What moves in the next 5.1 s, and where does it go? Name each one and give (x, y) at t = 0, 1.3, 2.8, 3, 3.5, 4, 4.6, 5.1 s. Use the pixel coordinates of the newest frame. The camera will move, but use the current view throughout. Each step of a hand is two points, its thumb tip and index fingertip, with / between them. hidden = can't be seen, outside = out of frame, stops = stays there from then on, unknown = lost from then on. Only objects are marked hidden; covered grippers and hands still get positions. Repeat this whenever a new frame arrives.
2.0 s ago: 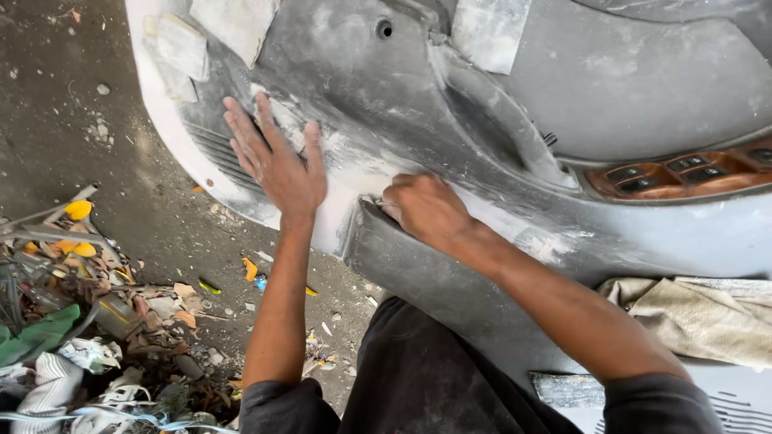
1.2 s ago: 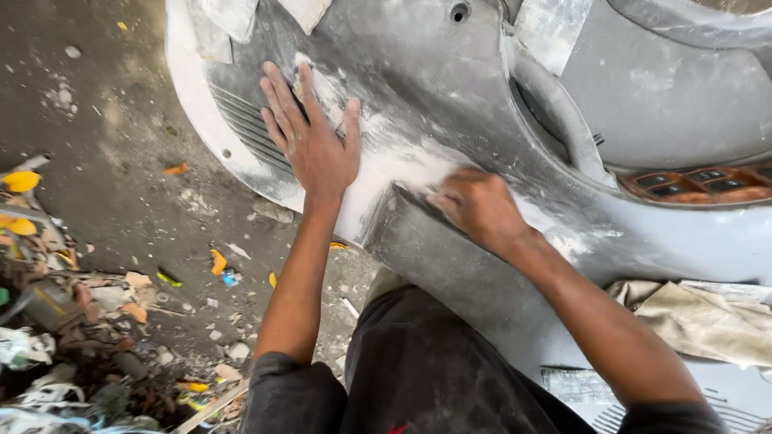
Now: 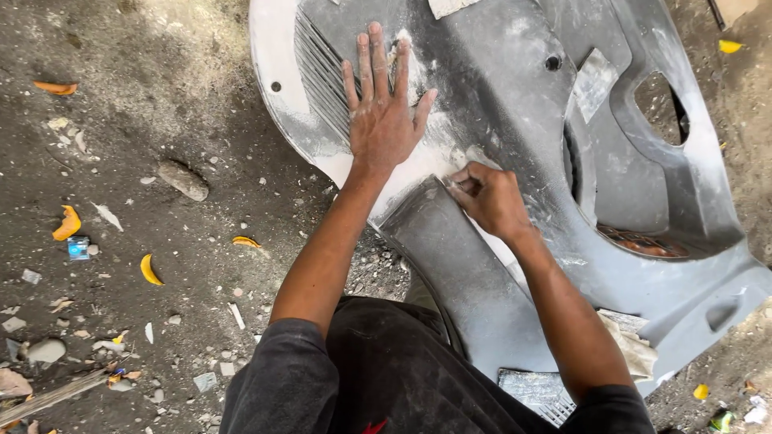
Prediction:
folded whitish sandpaper piece: (470, 171) (461, 171) (522, 257) (459, 163) (571, 316) (610, 384) (578, 336) (392, 220)
left hand: (433, 89)/(401, 37) (409, 79)/(368, 41) (409, 72)/(374, 36) (407, 72)/(371, 33) (445, 131)/(426, 84) (549, 282)/(513, 246) (450, 176)/(442, 150) (370, 225)/(390, 202)
right hand: (452, 178)/(458, 176) (444, 178)/(447, 162) (509, 245)/(515, 239) (456, 180)/(459, 176) (581, 311)/(598, 307) (620, 386)/(636, 383) (589, 329)/(602, 333) (400, 215)/(410, 220)

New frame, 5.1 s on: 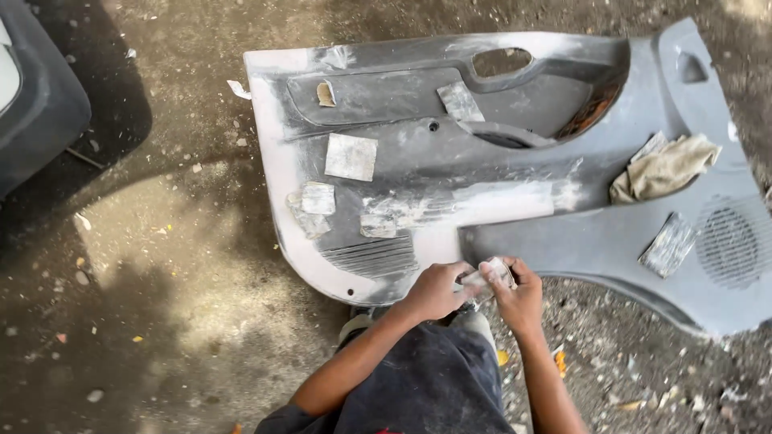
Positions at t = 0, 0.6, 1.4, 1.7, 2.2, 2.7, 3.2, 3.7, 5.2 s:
folded whitish sandpaper piece: (487, 276) (406, 331) (209, 225) (198, 123) outside outside outside (494, 46) (533, 200)
left hand: (483, 292)/(473, 269) (395, 343)/(389, 337) outside unknown
right hand: (487, 269)/(494, 264) (375, 361)/(407, 336) (195, 237)/(214, 229) (184, 128)/(206, 135) outside/(282, 7) outside outside (491, 45)/(492, 58) (524, 193)/(522, 201)

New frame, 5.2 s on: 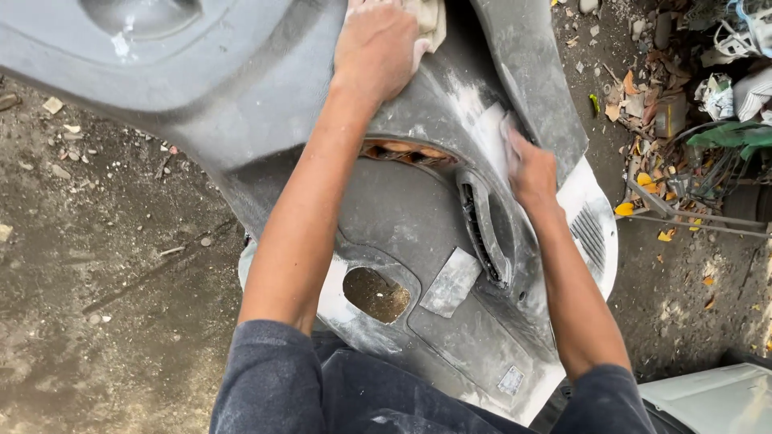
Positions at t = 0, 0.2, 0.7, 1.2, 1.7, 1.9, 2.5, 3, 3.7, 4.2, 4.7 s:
folded whitish sandpaper piece: (502, 130) (512, 135) (490, 111) (482, 90) (521, 128) (463, 109) (476, 139) (491, 168) (505, 126) (472, 113) (504, 133)
left hand: (431, 46)/(406, 32) (429, 50)/(402, 28) (421, 44)/(395, 43) (433, 53)/(416, 34) (509, 137)/(520, 121) (455, 106)/(477, 110) (470, 137)/(491, 151) (474, 156)/(486, 168) (491, 122)/(523, 118) (449, 98)/(477, 118) (484, 158)/(501, 138)
right hand: (513, 148)/(508, 141) (514, 150)/(508, 157) (503, 136)/(498, 129) (493, 110)/(492, 91) (519, 200)/(522, 189) (543, 244)/(548, 240) (534, 252)/(529, 264) (539, 246)/(534, 260) stops

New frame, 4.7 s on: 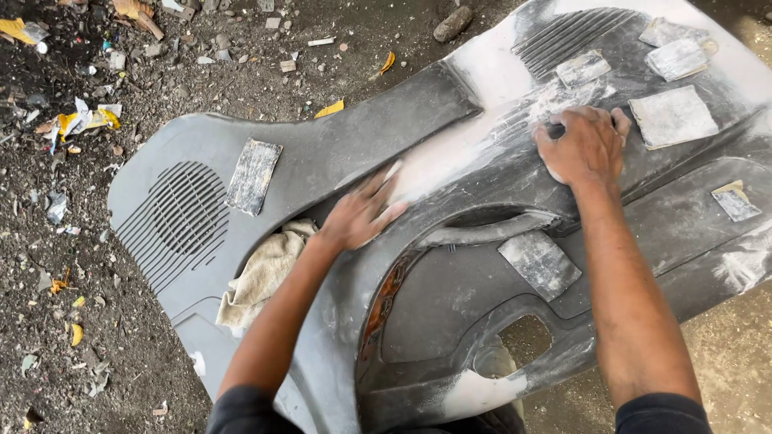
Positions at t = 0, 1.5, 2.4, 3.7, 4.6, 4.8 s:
folded whitish sandpaper piece: (386, 176) (468, 136) (469, 139) (428, 157) (448, 153) (363, 206)
left hand: (401, 211)/(394, 169) (464, 173)/(468, 149) (471, 171)/(472, 149) (438, 174)/(430, 145) (463, 185)/(457, 149) (395, 220)/(399, 188)
right hand: (538, 129)/(559, 125) (541, 127)/(559, 119) (544, 124)/(561, 120) (553, 121)/(568, 126) (552, 131)/(560, 131) (540, 127)/(556, 129)

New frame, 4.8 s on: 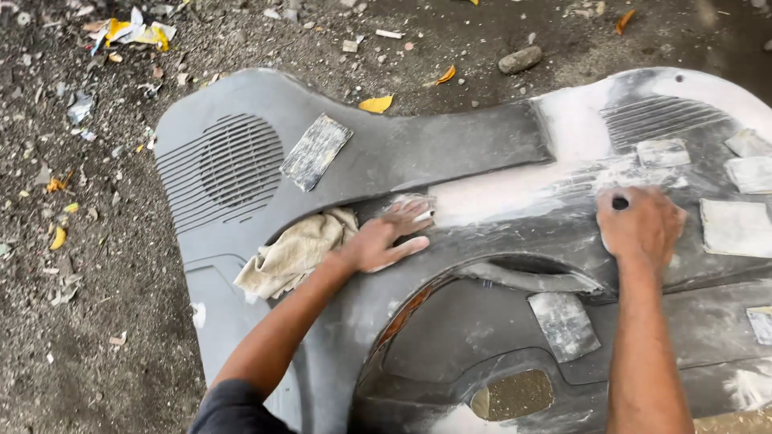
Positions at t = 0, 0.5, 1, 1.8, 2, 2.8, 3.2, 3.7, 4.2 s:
folded whitish sandpaper piece: (415, 211) (430, 201) (472, 188) (449, 198) (536, 186) (492, 198) (459, 191) (509, 179) (536, 173)
left hand: (446, 236)/(453, 205) (453, 235)/(453, 201) (488, 223)/(487, 187) (468, 234)/(469, 200) (540, 227)/(538, 199) (507, 243)/(505, 206) (474, 229)/(478, 199) (522, 210)/(520, 177) (534, 209)/(526, 177)
right hand: (608, 191)/(622, 198) (612, 192)/(617, 195) (610, 196)/(618, 197) (613, 197)/(623, 200) (617, 199)/(623, 201) (619, 194)/(628, 196) (618, 187)/(627, 189) stops

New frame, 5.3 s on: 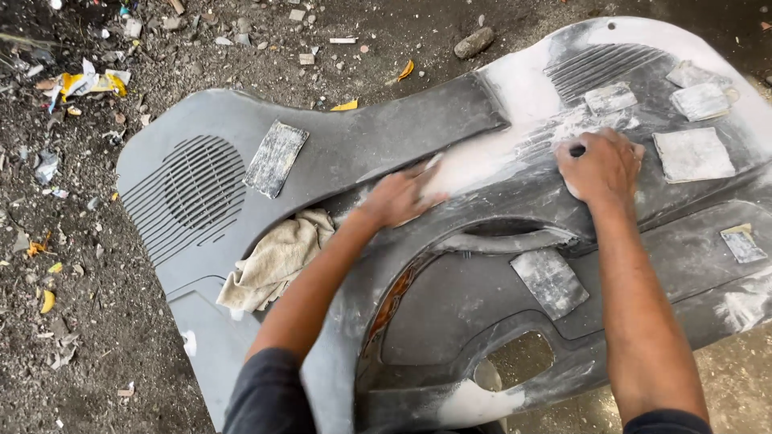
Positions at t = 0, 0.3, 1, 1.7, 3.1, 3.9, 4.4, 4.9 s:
folded whitish sandpaper piece: (427, 165) (473, 143) (399, 186) (345, 223) (287, 341) stops
dark speckled sandpaper with tan backing: (275, 158) (275, 158) (275, 158) (275, 158) (296, 222) (399, 322) (396, 322) (397, 337)
left hand: (440, 197)/(434, 156) (471, 185)/(460, 155) (425, 216)/(426, 179) (362, 224)/(346, 194) (313, 228)/(294, 219) (373, 335)/(367, 287) (376, 325)/(367, 307) (391, 339)/(389, 320)
right hand: (560, 150)/(572, 152) (543, 148)/(552, 146) (537, 149)/(550, 151) (530, 152)/(544, 147) (393, 246)/(391, 205) (427, 295)/(413, 295) (432, 295)/(417, 303) (427, 317)/(418, 303)

